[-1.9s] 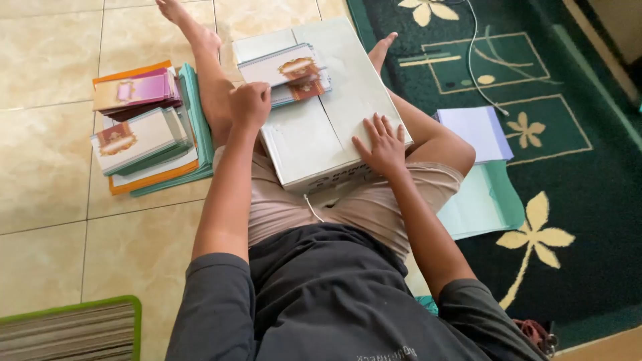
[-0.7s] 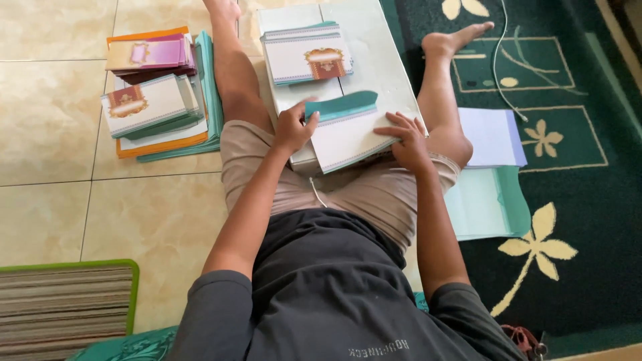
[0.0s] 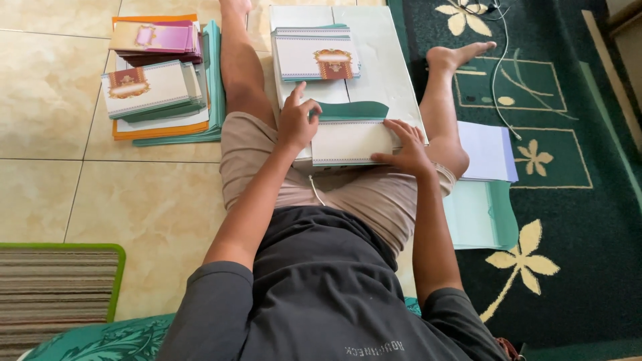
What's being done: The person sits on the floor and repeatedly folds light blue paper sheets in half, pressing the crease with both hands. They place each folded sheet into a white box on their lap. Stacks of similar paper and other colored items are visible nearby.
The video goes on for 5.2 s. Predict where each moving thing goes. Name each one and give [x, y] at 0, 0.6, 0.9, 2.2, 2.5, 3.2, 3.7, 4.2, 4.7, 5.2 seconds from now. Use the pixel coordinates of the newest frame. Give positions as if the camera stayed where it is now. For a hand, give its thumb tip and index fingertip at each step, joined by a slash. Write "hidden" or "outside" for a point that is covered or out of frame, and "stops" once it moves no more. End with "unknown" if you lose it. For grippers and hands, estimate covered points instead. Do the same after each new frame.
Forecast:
teal and white folding invitation card: [351, 135] [351, 141] [348, 143] [343, 142] [339, 140] [341, 141] [344, 143] stops
left hand: [314, 116]/[317, 114] [321, 114]/[319, 118] [325, 104]/[320, 121] [322, 125]/[315, 105] [353, 166]/[345, 137] [352, 171]/[337, 136] [366, 184]/[360, 149] [333, 148]/[326, 127] [347, 140]/[343, 122] [321, 136]/[302, 109]
right hand: [373, 162]/[384, 123] [372, 170]/[378, 127] [370, 152]/[380, 139] [338, 167]/[346, 139] [349, 152]/[357, 133] [367, 151]/[367, 136] [375, 151]/[379, 139] [329, 134]/[337, 116] [340, 111]/[351, 98] [336, 108]/[355, 95]

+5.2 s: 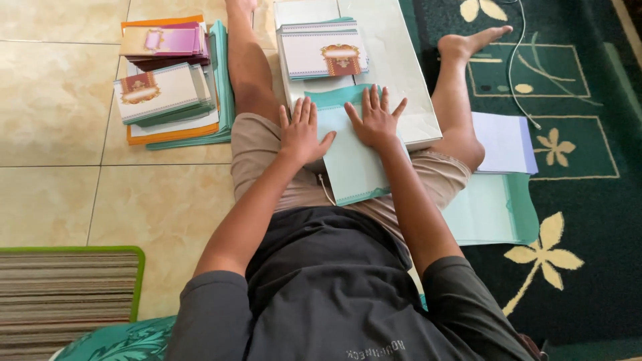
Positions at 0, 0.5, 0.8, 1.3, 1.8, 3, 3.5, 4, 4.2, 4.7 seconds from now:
teal and white folding invitation card: [354, 144] [358, 146] [363, 147] [356, 148] [352, 148] [382, 161] [496, 217] [490, 212] stops
left hand: [333, 133]/[312, 107] [334, 136]/[315, 109] [334, 136]/[316, 108] [391, 167]/[375, 138] [332, 137]/[320, 114] [339, 141]/[335, 118] [338, 141]/[334, 120] [337, 138]/[333, 117] [336, 140]/[331, 117] [324, 116]/[323, 105]
right hand: [347, 104]/[366, 90] [334, 101]/[345, 85] [380, 106]/[395, 91] [377, 110]/[392, 91] [345, 128]/[361, 109] [409, 176]/[410, 152] [473, 240]/[502, 233] [465, 237]/[495, 228] [466, 233]/[501, 225] [374, 117]/[389, 99]

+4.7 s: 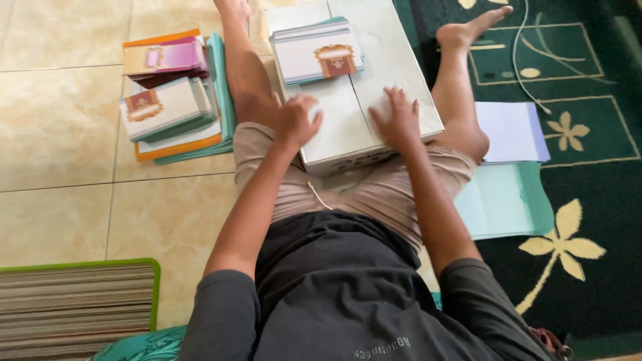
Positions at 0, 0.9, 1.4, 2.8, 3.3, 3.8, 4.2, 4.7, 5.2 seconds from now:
teal and white folding invitation card: [315, 56] [323, 56] [359, 92] [353, 136] [344, 138] stops
left hand: [321, 114]/[319, 103] [303, 80]/[302, 80] [330, 82]/[326, 67] [304, 93]/[308, 85] [354, 128]/[345, 106] [331, 124]/[315, 100] [332, 122]/[317, 99] [329, 114]/[317, 94] [348, 143]/[337, 120]
right hand: [370, 110]/[384, 90] [370, 113]/[385, 95] [406, 104]/[405, 80] [398, 107]/[389, 106] [362, 133]/[367, 124] [330, 117]/[338, 101] [344, 98]/[357, 83] [346, 99]/[362, 84] [352, 99]/[369, 84]

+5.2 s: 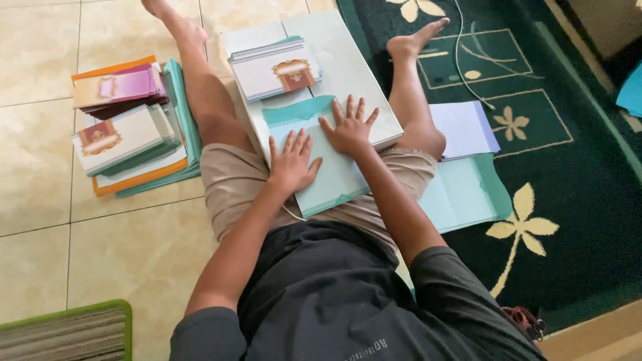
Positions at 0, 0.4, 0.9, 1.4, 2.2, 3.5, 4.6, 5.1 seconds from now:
teal and white folding invitation card: [316, 155] [315, 154] [321, 152] [326, 154] [476, 187] [471, 197] [464, 186] [464, 186]
white cardboard box: [312, 89] [312, 89] [312, 89] [312, 89] [312, 89] [312, 89] [300, 93] [298, 93]
left hand: [321, 160]/[309, 139] [310, 152]/[303, 133] [325, 197]/[312, 155] [315, 181]/[309, 154] [310, 172]/[297, 148] [293, 165]/[291, 141] [282, 182]/[275, 159] [289, 186]/[276, 162]
right hand: [321, 117]/[335, 101] [322, 153]/[327, 133] [339, 145]/[345, 126] [365, 151]/[376, 144] [452, 205]/[482, 206] [453, 193]/[479, 192] [348, 144]/[361, 127] [288, 103]/[284, 78]

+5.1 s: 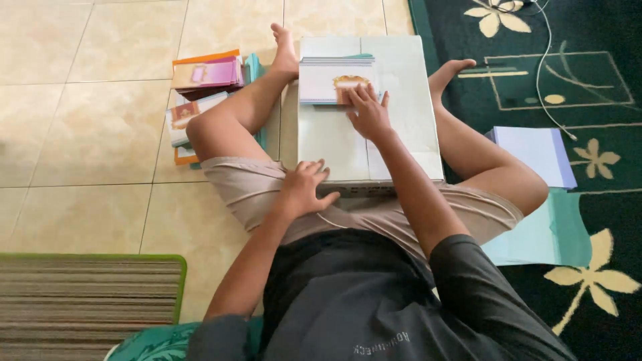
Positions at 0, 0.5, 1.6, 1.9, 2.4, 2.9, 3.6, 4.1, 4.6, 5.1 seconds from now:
teal and white folding invitation card: [337, 83] [333, 94] [360, 154] [356, 150] [356, 152] [362, 153] [359, 136] [355, 151] [357, 147] [361, 148]
white cardboard box: [366, 112] [348, 115] stops
left hand: [337, 197]/[328, 171] [335, 182]/[323, 178] [364, 167]/[361, 140] [361, 164]/[350, 139] [350, 151]/[345, 136] [344, 131]/[342, 131] [307, 100]/[328, 107] [360, 166]/[355, 143] [354, 163]/[351, 140] [370, 157]/[367, 138]
right hand: [348, 115]/[349, 90] [357, 105]/[354, 103] [374, 131]/[371, 123] [353, 149]/[359, 128] [351, 156]/[360, 138] [363, 169]/[370, 134] [389, 138]/[389, 128] [378, 215]/[377, 187] [366, 141]/[383, 122] [370, 181]/[374, 155]

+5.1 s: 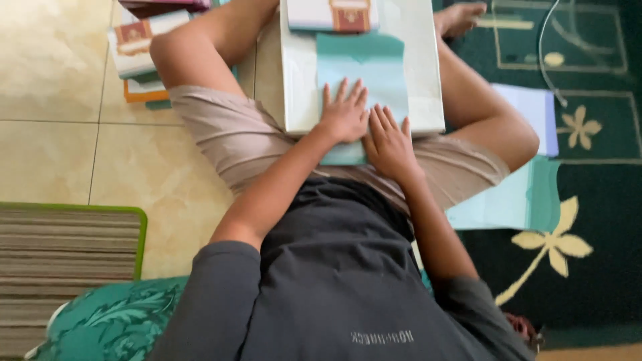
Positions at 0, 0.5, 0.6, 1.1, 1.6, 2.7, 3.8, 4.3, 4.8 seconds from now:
teal and white folding invitation card: [362, 98] [359, 111] [357, 109] [359, 113] [361, 114] [368, 120] [514, 202] [506, 201] [501, 205]
left hand: [366, 112]/[364, 91] [343, 125]/[337, 101] [342, 125]/[336, 98] [350, 92]/[350, 76] [359, 139]/[350, 108] [357, 135]/[351, 113] [354, 135]/[344, 108] stops
right hand: [365, 138]/[371, 110] [344, 135]/[348, 115] [339, 119]/[339, 94] [356, 83]/[366, 63] [356, 86]/[369, 64] [401, 150]/[404, 124] [488, 226]/[504, 234] [499, 208]/[513, 224] [493, 180]/[529, 175]

